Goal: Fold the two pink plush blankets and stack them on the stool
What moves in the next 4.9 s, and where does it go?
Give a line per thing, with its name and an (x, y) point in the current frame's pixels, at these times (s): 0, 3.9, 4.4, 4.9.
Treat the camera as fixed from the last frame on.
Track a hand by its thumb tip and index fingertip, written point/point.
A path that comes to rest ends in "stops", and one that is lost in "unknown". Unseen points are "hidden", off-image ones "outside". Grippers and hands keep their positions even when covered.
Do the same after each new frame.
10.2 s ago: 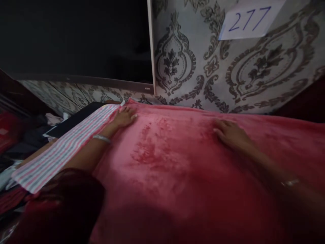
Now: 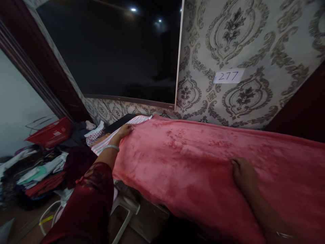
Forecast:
pink plush blanket: (218, 173) (224, 174) (223, 165) (222, 159)
right hand: (232, 161)/(228, 161) (259, 133)/(258, 136) (254, 137)/(253, 141) (223, 186)/(214, 174)

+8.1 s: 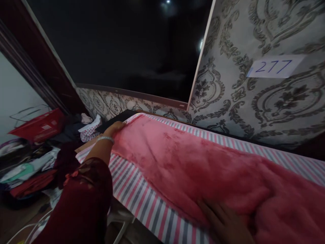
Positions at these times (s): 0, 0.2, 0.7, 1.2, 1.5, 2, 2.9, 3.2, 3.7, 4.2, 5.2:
pink plush blanket: (227, 185) (225, 183) (231, 175) (219, 186) (219, 183) (209, 171) outside (316, 237) (265, 201) (235, 180) outside
right hand: (215, 218)/(197, 202) (216, 219)/(199, 203) (217, 226)/(201, 208) (212, 241)/(199, 219) outside unknown

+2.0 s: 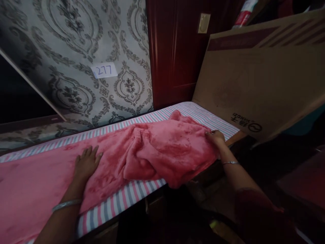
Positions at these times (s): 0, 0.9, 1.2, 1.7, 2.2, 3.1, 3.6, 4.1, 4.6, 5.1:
pink plush blanket: (119, 159) (121, 165) (114, 160) (109, 159) (103, 159) (120, 159) (120, 161) (157, 142) (170, 143) (171, 140)
left hand: (99, 154)/(96, 147) (138, 128)/(134, 115) (156, 133)/(154, 131) (137, 138)/(136, 138) (128, 143)/(126, 140) (136, 96)/(136, 97) (128, 101)/(129, 102) (169, 39)/(168, 46) (189, 98)/(190, 97) (186, 104)/(185, 106)
right hand: (204, 132)/(208, 135) (168, 105)/(162, 95) (156, 142)/(153, 129) (198, 155)/(193, 153) (183, 145)/(179, 134) (195, 140)/(191, 135) (192, 141)/(184, 138) (252, 100)/(251, 101) (223, 123)/(224, 127) (222, 124)/(225, 130)

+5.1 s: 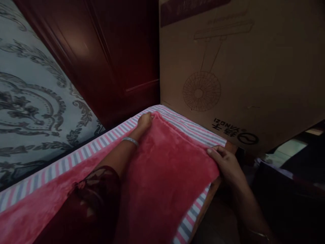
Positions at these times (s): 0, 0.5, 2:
pink plush blanket: (129, 197) (135, 198) outside

